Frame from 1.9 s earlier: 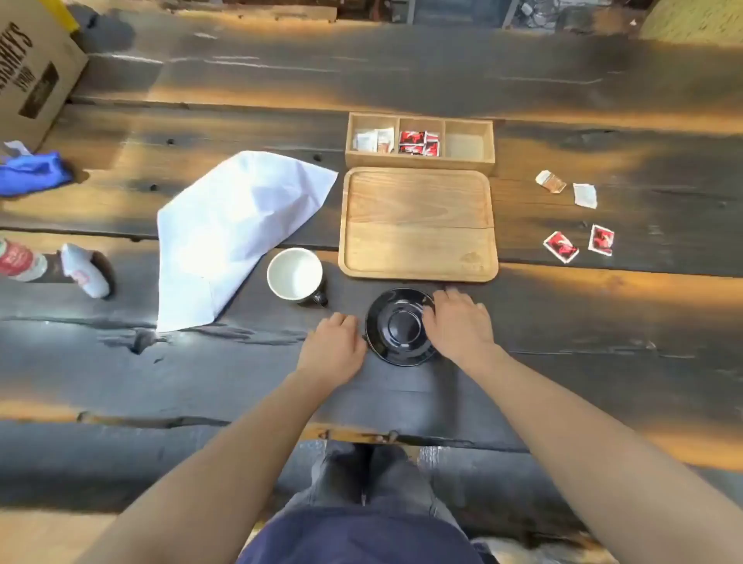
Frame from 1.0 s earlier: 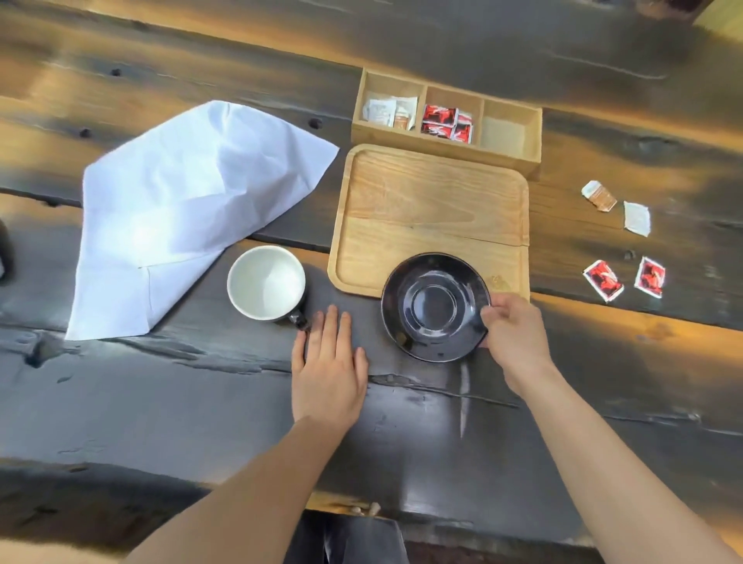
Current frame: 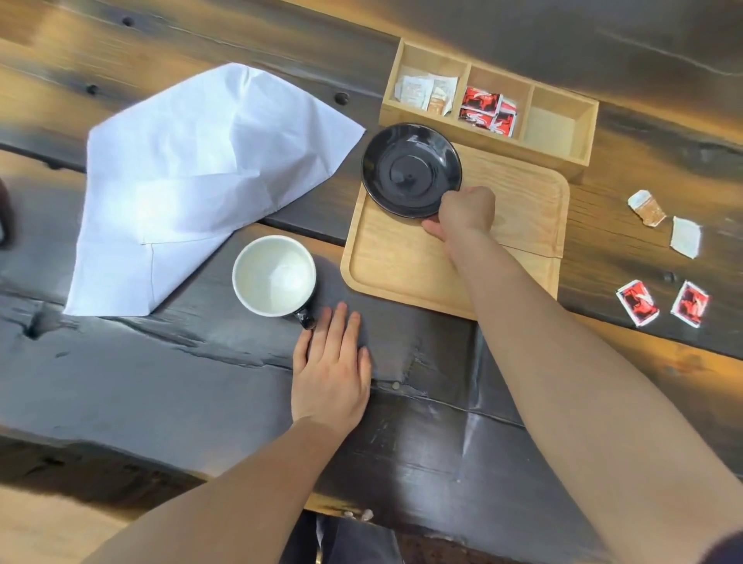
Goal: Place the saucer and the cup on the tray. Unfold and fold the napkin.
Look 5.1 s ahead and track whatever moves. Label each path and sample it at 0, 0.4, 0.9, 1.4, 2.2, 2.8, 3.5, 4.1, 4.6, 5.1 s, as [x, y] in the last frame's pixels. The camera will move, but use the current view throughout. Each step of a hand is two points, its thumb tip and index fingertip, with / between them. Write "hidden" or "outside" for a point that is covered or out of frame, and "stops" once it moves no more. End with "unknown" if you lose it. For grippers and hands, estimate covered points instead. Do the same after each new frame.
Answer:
black cup with white interior: [275, 278] [275, 278] [290, 259] [421, 144] [421, 156] stops
white cloth napkin: [200, 174] [200, 174] [200, 174] [200, 174] [200, 174] [200, 174] [212, 169] [100, 76] outside outside
left hand: [359, 348]/[348, 314] [359, 348]/[348, 315] [358, 349]/[348, 317] [359, 350]/[349, 315] [359, 349]/[349, 315] [259, 317]/[267, 310] [58, 331]/[62, 325] outside unknown
right hand: [446, 205]/[454, 194] [327, 256]/[335, 271] [331, 264]/[341, 286] [453, 162]/[447, 170] [447, 171]/[446, 175] [275, 230]/[273, 223] [172, 233]/[161, 243] outside unknown

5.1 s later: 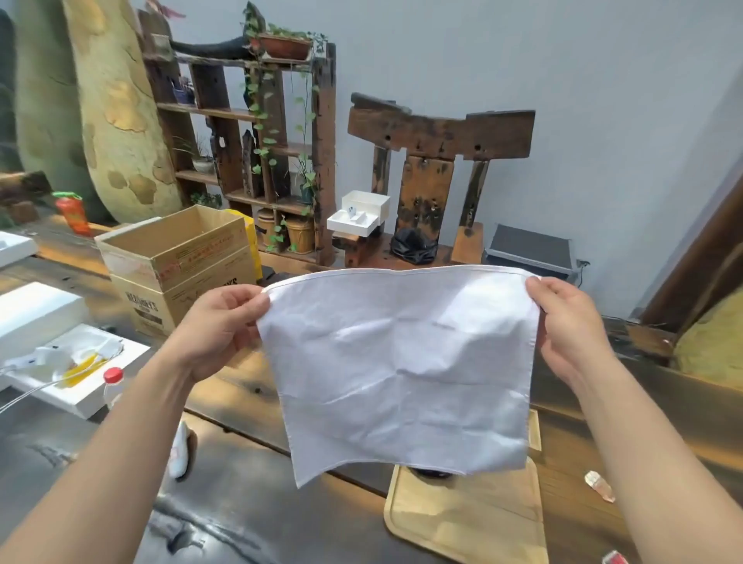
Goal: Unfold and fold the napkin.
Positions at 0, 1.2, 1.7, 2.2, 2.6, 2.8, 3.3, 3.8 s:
white cloth napkin: [401, 366] [428, 479] [446, 458] [459, 481] [500, 466] [475, 485] [442, 528] [496, 466]
left hand: [271, 300]/[279, 306] [466, 369]/[478, 388] [472, 374]/[474, 386] [438, 366]/[419, 395] [458, 379]/[454, 405] [500, 408]/[486, 429] [461, 447]/[447, 456] [389, 470]/[388, 480]
right hand: [523, 282]/[516, 289] [474, 395]/[466, 363] [521, 417]/[523, 388] [561, 437]/[570, 452] [590, 436]/[605, 452] [537, 431]/[533, 397] [495, 401]/[493, 405] [651, 409]/[646, 409]

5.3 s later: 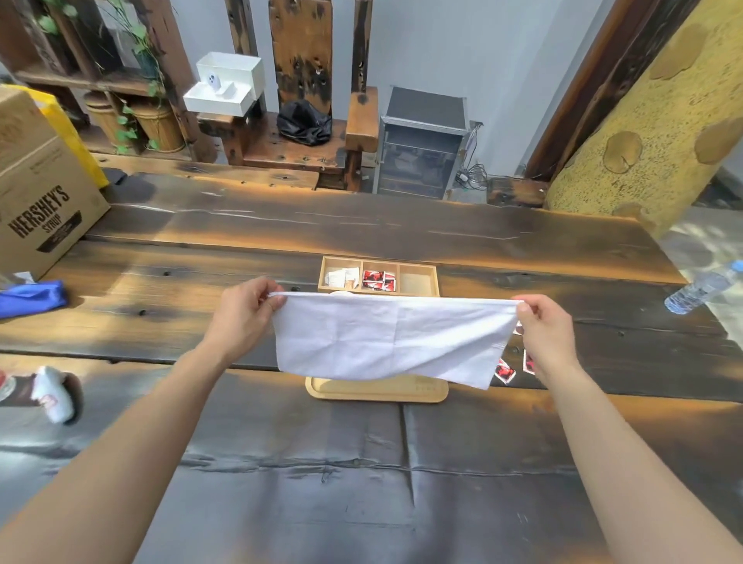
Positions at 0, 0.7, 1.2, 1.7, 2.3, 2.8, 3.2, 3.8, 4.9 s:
white cloth napkin: [392, 337] [376, 454] [378, 472] [380, 471] [377, 468] [377, 466] [373, 458] [337, 447] [331, 465]
left hand: [279, 298]/[279, 300] [259, 515]/[283, 485] [291, 534]/[282, 529] [369, 452]/[355, 417] [397, 451]/[382, 417] [398, 452]/[380, 419] [381, 439]/[385, 438] [306, 428]/[305, 439] [296, 460]/[284, 443]
right hand: [523, 305]/[512, 300] [482, 493]/[469, 488] [488, 515]/[479, 525] [426, 448]/[441, 416] [454, 428]/[458, 415] [473, 468]/[485, 479] [440, 447]/[431, 434] [301, 467]/[308, 425] [377, 457]/[379, 463]

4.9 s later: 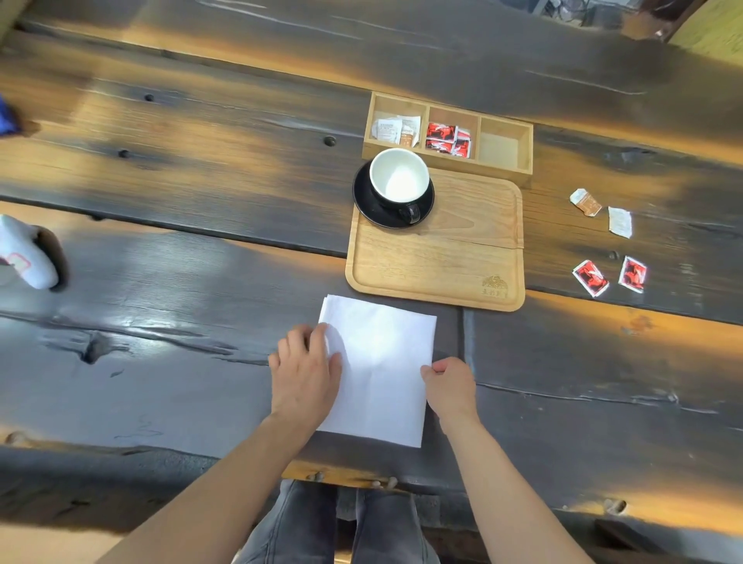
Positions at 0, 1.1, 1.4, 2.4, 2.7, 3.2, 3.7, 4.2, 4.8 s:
white cloth napkin: [374, 370] [374, 370] [385, 354] [393, 357] [398, 357] [394, 356] [369, 351] stops
left hand: [333, 360]/[318, 340] [326, 357]/[313, 353] [330, 341]/[335, 329] [344, 333]/[343, 317] [362, 352]/[358, 329] [407, 364]/[391, 324] [354, 364]/[349, 326] [313, 363]/[326, 345] [361, 360]/[348, 320]
right hand: [428, 366]/[430, 373] [433, 365]/[441, 359] [451, 350]/[445, 340] [432, 351]/[443, 342] [437, 362]/[434, 344] [438, 365]/[433, 334] [386, 359]/[386, 313] [357, 370]/[350, 334] [375, 359]/[379, 321]

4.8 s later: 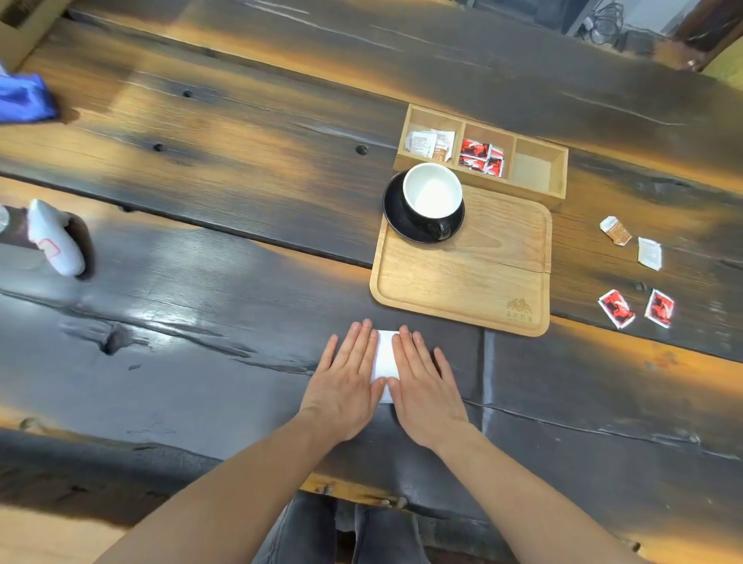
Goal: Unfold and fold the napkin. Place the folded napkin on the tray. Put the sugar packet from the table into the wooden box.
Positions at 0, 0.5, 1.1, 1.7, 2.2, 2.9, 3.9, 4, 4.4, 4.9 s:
white cloth napkin: [384, 365] [375, 371] [414, 326] [422, 275] [422, 274] [415, 276] stops
brown and white sugar packet: [615, 230] [615, 230] [615, 230] [615, 230] [615, 230] [615, 230] [623, 237] [631, 237] [629, 260] [641, 270]
white sugar packet: [650, 254] [650, 254] [650, 254] [650, 254] [650, 254] [650, 254] [651, 255] [653, 256] [664, 265] [645, 277]
left hand: [380, 375]/[369, 332] [333, 364]/[324, 340] [389, 294]/[388, 311] [399, 251]/[393, 241] [420, 288]/[410, 254] [576, 294]/[565, 290] [617, 232]/[607, 224] [621, 234]/[620, 227] [623, 262]/[623, 255] [647, 277]/[638, 271]
right hand: [394, 375]/[400, 336] [367, 340]/[372, 328] [433, 310]/[438, 286] [448, 258]/[442, 252] [436, 292]/[436, 265] [646, 315]/[637, 308] [644, 254]/[656, 246] [646, 255]/[660, 245] [663, 268]/[667, 262] [633, 278]/[652, 293]

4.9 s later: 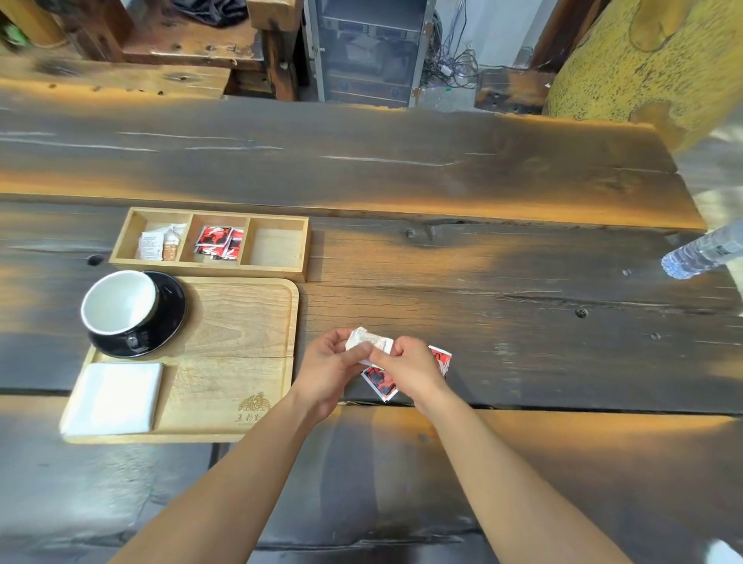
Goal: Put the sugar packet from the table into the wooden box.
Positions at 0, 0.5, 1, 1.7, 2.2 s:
brown and white sugar packet: [356, 342] [329, 347] [330, 347] [144, 233] [163, 233]
white sugar packet: [371, 345] [330, 354] [329, 356] [149, 240] [161, 237]
red packet: [380, 381] [380, 372] [429, 361] [293, 260] [203, 250]
red packet: [440, 361] [440, 361] [435, 355] [305, 242] [213, 247]
left hand: [369, 347]/[366, 339] [327, 348]/[325, 342] [326, 350]/[324, 346] [145, 236]/[144, 231] [155, 229]/[159, 217]
right hand: [364, 348]/[389, 360] [381, 374]/[397, 365] [430, 368]/[452, 364] [303, 244]/[304, 241] [223, 245]/[208, 241]

